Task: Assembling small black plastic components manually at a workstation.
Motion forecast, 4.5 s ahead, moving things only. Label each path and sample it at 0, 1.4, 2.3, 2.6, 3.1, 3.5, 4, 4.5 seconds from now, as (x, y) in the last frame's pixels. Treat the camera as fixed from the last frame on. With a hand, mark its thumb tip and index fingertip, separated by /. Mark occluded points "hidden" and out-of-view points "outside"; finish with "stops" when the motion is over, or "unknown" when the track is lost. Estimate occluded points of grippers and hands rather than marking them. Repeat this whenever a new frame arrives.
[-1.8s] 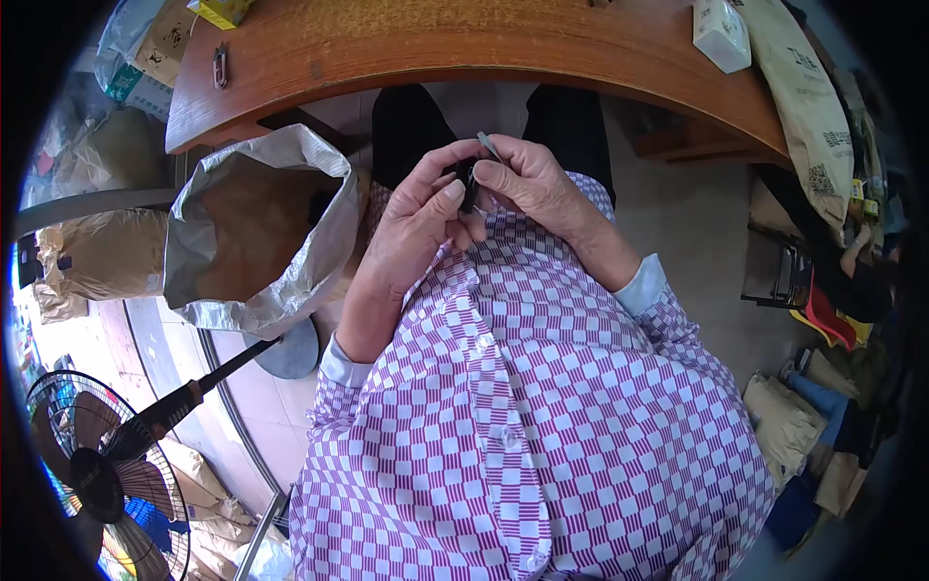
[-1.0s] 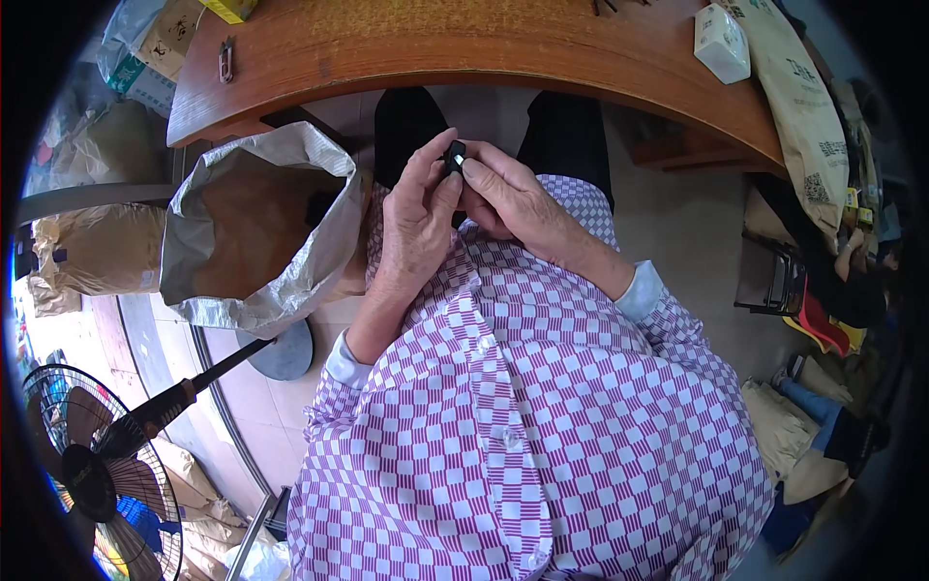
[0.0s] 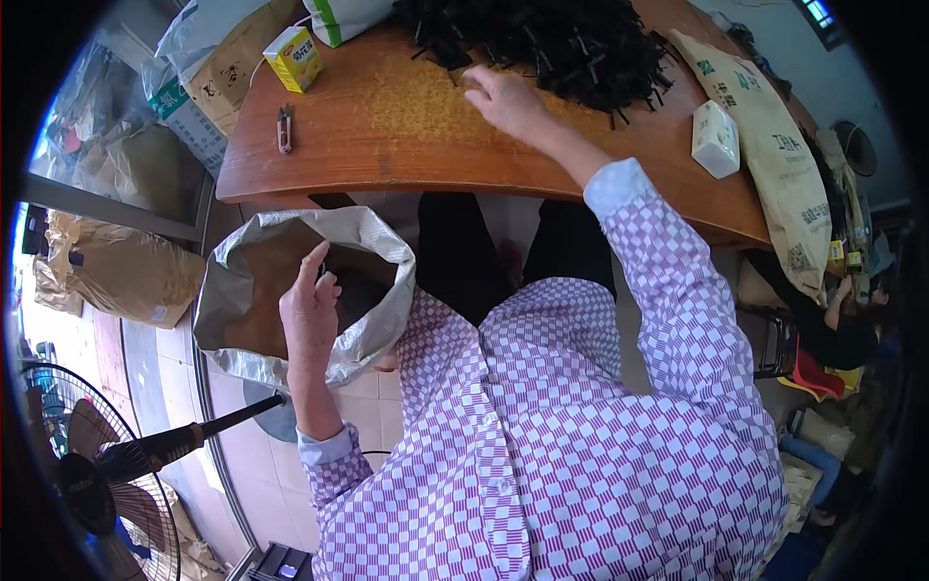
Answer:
small flat metal tool: hidden (493, 167) (479, 189) (478, 184) (520, 170) (522, 168) (483, 188) (431, 212)
small black plastic part: hidden (483, 190) (477, 183) (478, 180) (464, 163) (501, 192) (465, 196) (420, 215)
left hand: (327, 278)/(325, 245) (452, 174)/(480, 176) (476, 205)/(473, 172) (469, 201)/(472, 167) (465, 168)/(457, 143) (494, 194)/(495, 170) (474, 213)/(467, 178) (429, 226)/(421, 205)
right hand: (464, 96)/(465, 80) (504, 191)/(488, 169) (490, 184)/(465, 181) (487, 182)/(460, 180) (509, 179)/(499, 170) (516, 178)/(507, 186) (489, 190)/(479, 208) (436, 216)/(430, 219)

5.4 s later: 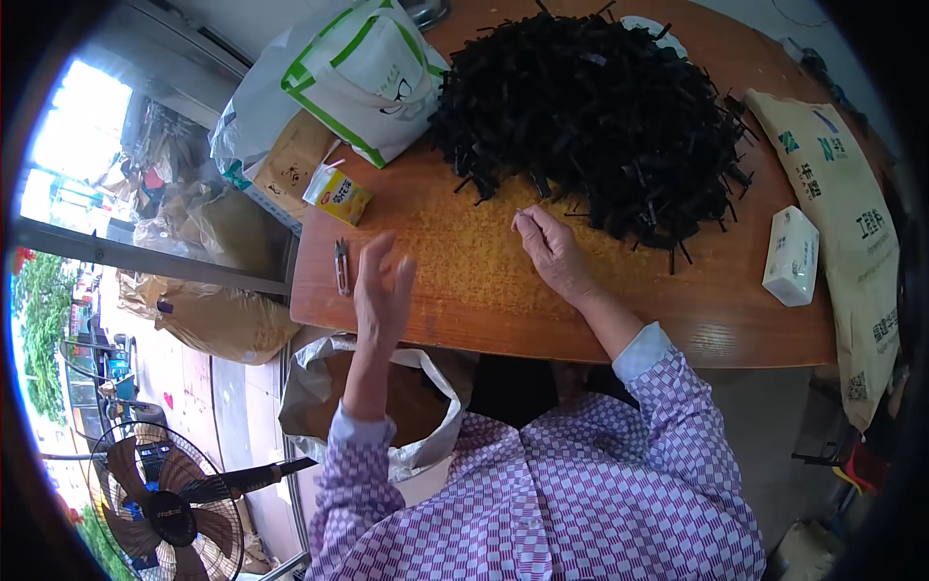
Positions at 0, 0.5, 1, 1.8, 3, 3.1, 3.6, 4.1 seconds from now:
small flat metal tool: (517, 222) (525, 209) (546, 202) (564, 194) (600, 242) (594, 246) hidden hidden
small black plastic part: hidden hidden hidden (517, 256) (423, 287) (423, 285) (486, 349) (522, 352)
bunch of black plastic parts: (457, 131) (473, 119) (517, 189) (517, 215) stops
left hand: (409, 262)/(392, 238) (469, 118)/(450, 108) (507, 213)/(496, 192) (512, 263)/(513, 230) (385, 273)/(416, 263) (389, 275)/(419, 267) (453, 326)/(486, 326) (528, 390)/(492, 323)
right hand: (517, 225)/(515, 234) (522, 220)/(520, 223) (539, 209)/(547, 182) (556, 193)/(557, 180) (599, 244)/(588, 249) (599, 252)/(589, 257) (516, 381)/(516, 357) (555, 370)/(544, 375)

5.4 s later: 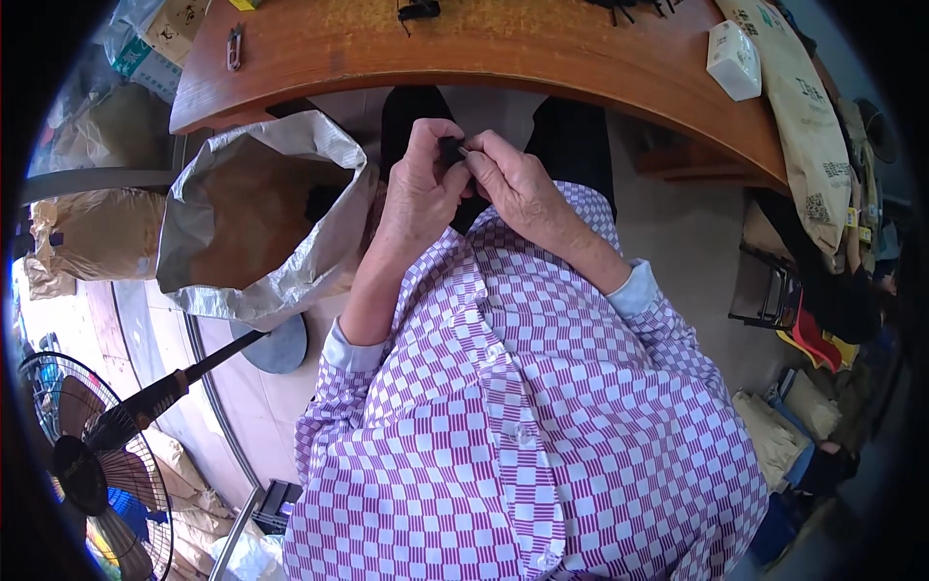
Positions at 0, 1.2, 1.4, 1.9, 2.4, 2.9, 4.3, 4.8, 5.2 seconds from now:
small flat metal tool: (464, 153) (511, 137) (500, 137) (492, 132) (462, 152) hidden (507, 34) (486, 82) (465, 136)
small black plastic part: (450, 151) (448, 146) (474, 173) (472, 163) (458, 146) (389, 161) hidden hidden hidden
small black plastic part: (420, 10) (420, 10) (420, 10) (420, 10) (420, 10) (420, 10) (461, 36) (449, 109) (451, 133)
left hand: (464, 163)/(454, 136) (443, 147)/(448, 111) (465, 165)/(483, 130) (477, 180)/(483, 136) (456, 164)/(458, 127) (385, 175)/(381, 138) (434, 55)/(454, 58) (450, 112)/(453, 88) (470, 149)/(458, 123)
right hand: (472, 157)/(461, 156) (492, 148)/(479, 144) (496, 155)/(474, 151) (482, 149)/(465, 149) (471, 150)/(447, 141) (412, 134)/(402, 132) (495, 47)/(494, 57) (502, 124)/(494, 121) (475, 139)/(464, 143)

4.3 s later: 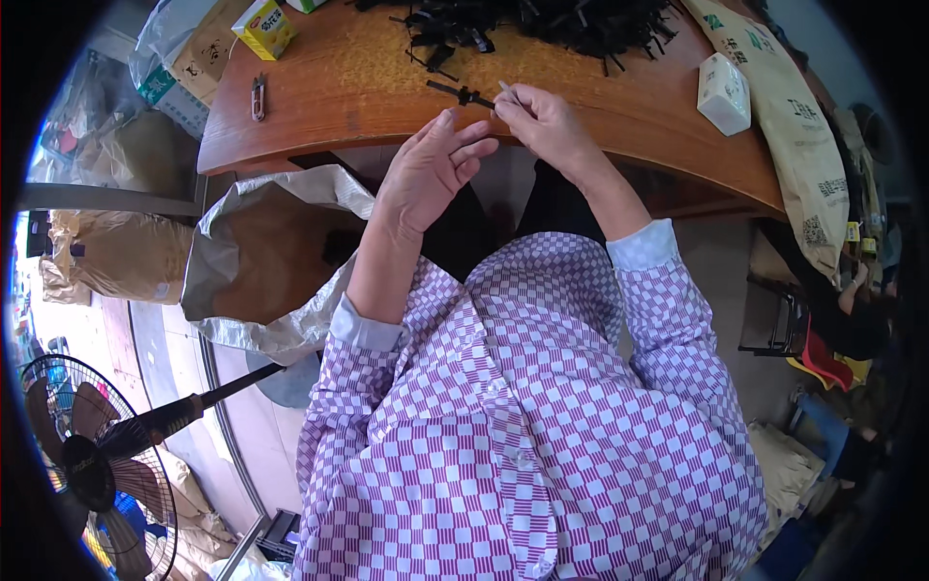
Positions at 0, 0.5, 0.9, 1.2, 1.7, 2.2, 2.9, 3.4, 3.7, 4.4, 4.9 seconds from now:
small flat metal tool: (508, 92) (490, 140) (471, 191) (469, 195) (469, 188) (495, 181) (464, 196) (429, 194) (444, 194) (476, 196) (460, 206)
small black plastic part: (466, 96) (456, 168) (457, 191) (458, 197) (448, 190) (471, 215) (454, 196) (420, 194) (319, 240) hidden hidden
small black plastic part: (440, 57) (440, 57) (440, 57) (440, 57) (440, 57) (440, 57) (440, 57) (440, 57) (440, 57) (444, 187) (447, 205)
left hand: (442, 115)/(461, 117) (457, 170)/(461, 146) (477, 202)/(465, 179) (471, 210)/(462, 186) (465, 201)/(456, 178) (463, 210)/(479, 178) (459, 209)/(460, 175) (428, 209)/(425, 172) (331, 239)/(321, 215) (444, 190)/(443, 162) (461, 216)/(449, 192)
right hand: (497, 105)/(497, 114) (504, 179)/(498, 176) (480, 195)/(470, 197) (475, 200)/(472, 204) (477, 194)/(468, 189) (484, 191)/(473, 192) (477, 197)/(453, 189) (433, 194)/(417, 189) (451, 97)/(467, 77) (471, 212)/(469, 204) (468, 209)/(462, 209)

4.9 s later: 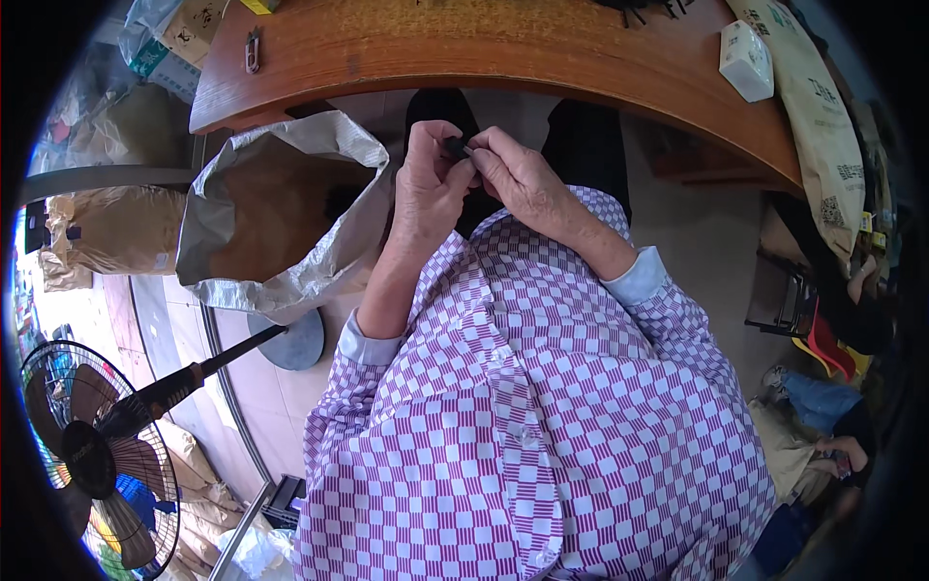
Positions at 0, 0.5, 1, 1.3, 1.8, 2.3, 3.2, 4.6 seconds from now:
small flat metal tool: (469, 151) (461, 149) (506, 124) (500, 131) (467, 143) (443, 146) (567, 5) hidden
small black plastic part: (454, 148) (448, 156) (452, 148) (478, 164) (454, 142) (436, 141) hidden hidden
small black plastic part: hidden hidden hidden hidden hidden outside (545, 6) (447, 158)
left hand: (470, 163)/(456, 137) (456, 168)/(446, 139) (442, 149)/(453, 119) (467, 159)/(486, 131) (453, 158)/(454, 124) (439, 162)/(437, 125) (391, 114)/(407, 101) (468, 168)/(457, 147)
right hand: (477, 154)/(470, 155) (465, 157)/(459, 151) (492, 138)/(480, 139) (495, 149)/(481, 156) (482, 144)/(455, 141) (448, 148)/(427, 138) (557, 22)/(562, 19) (470, 163)/(464, 167)

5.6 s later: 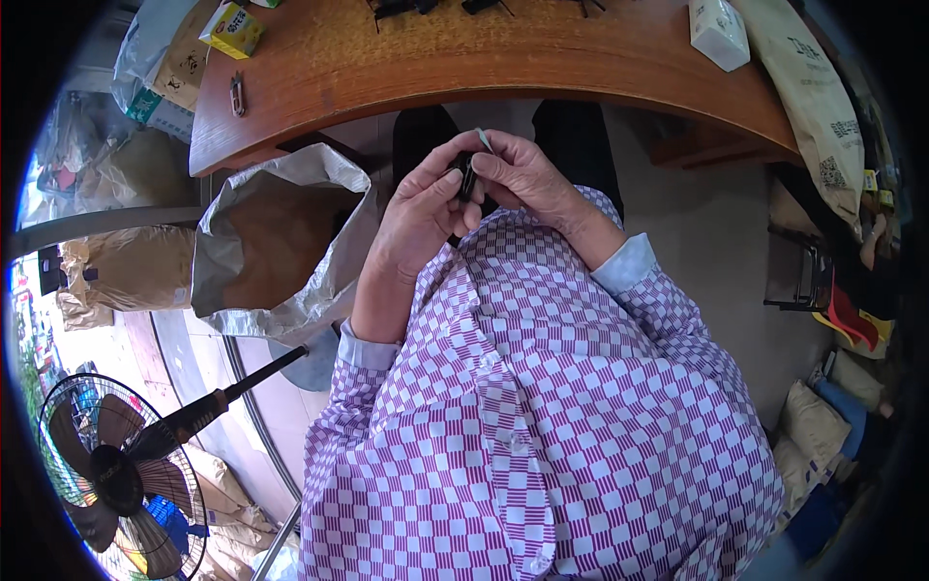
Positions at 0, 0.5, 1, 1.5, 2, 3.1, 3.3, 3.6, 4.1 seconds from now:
small flat metal tool: (486, 142) (454, 143) (432, 162) (479, 87) (519, 31) (456, 161) (448, 177) (451, 181) (480, 145)
small black plastic part: (466, 177) (440, 156) (418, 159) (328, 182) hidden hidden hidden hidden hidden
small black plastic part: (480, 4) (480, 4) (480, 4) (480, 4) (479, 19) (431, 177) (428, 183) (432, 186) (426, 161)
left hand: (453, 171)/(468, 138) (448, 175)/(450, 143) (431, 175)/(428, 144) (340, 188)/(335, 159) (419, 148)/(369, 92) (460, 187)/(446, 158) (461, 190)/(446, 168) (457, 193)/(443, 171) (429, 168)/(427, 135)
right hand: (479, 151)/(465, 151) (459, 151)/(446, 153) (438, 160)/(421, 153) (433, 121)/(440, 92) (504, 42)/(517, 55) (461, 163)/(457, 181) (456, 176)/(455, 187) (454, 184)/(461, 193) (473, 152)/(462, 150)

